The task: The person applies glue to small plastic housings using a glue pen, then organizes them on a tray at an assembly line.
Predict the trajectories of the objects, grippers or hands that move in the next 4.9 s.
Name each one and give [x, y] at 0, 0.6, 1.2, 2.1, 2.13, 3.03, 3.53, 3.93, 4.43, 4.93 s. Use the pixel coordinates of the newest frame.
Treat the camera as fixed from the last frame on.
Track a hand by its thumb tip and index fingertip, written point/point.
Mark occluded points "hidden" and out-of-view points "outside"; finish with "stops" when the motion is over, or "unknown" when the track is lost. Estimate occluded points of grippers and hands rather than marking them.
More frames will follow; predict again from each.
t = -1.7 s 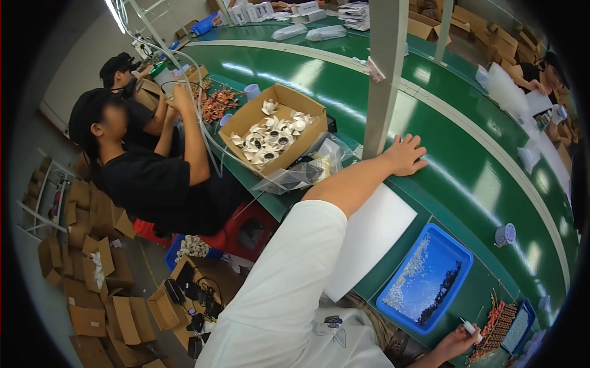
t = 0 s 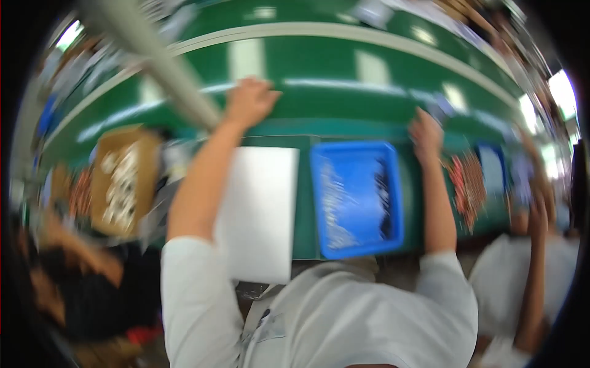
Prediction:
small white glue pen: hidden [440, 130] [446, 118] [439, 130] [440, 129] [436, 130] [434, 130] [433, 130] [435, 130] [441, 129]
left hand: [281, 94]/[272, 92] [278, 95]/[273, 87] [290, 95]/[282, 86] [291, 95]/[285, 84] [290, 94]/[284, 84] [285, 96]/[278, 85] stops
right hand: [424, 117]/[423, 123] [429, 118]/[430, 133] [438, 119]/[434, 130] [435, 117]/[432, 128] [435, 117]/[432, 128] [429, 117]/[427, 130] [431, 117]/[429, 128] stops

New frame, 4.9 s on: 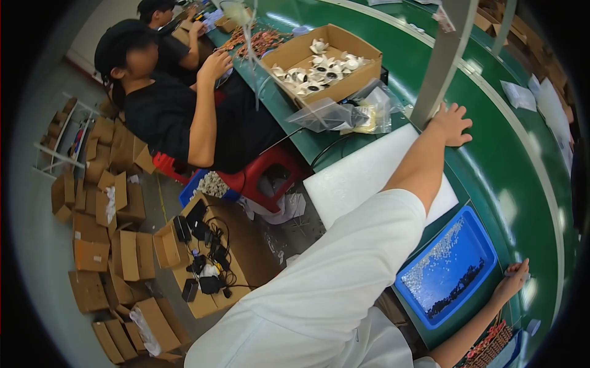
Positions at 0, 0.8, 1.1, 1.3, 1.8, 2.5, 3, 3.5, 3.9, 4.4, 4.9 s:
left hand: [469, 140]/[467, 126] [466, 138]/[464, 124] [466, 137]/[465, 123] [467, 137]/[466, 124] [464, 134]/[462, 122] [464, 134]/[462, 122] [463, 134]/[461, 123] [462, 134]/[460, 123] [463, 133]/[460, 123] [462, 131]/[460, 121] [458, 128]/[458, 120]

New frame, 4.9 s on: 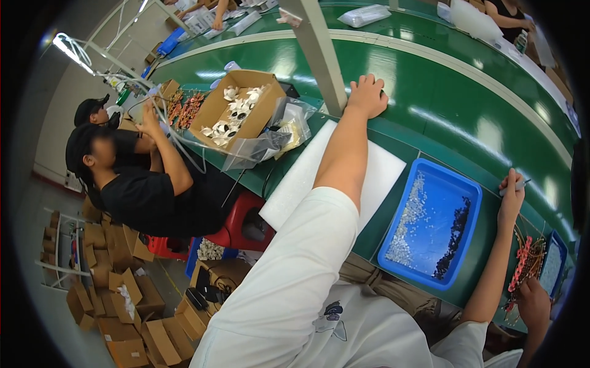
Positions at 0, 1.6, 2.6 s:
left hand: [384, 96]/[381, 89] [380, 92]/[382, 80] [381, 92]/[384, 76]

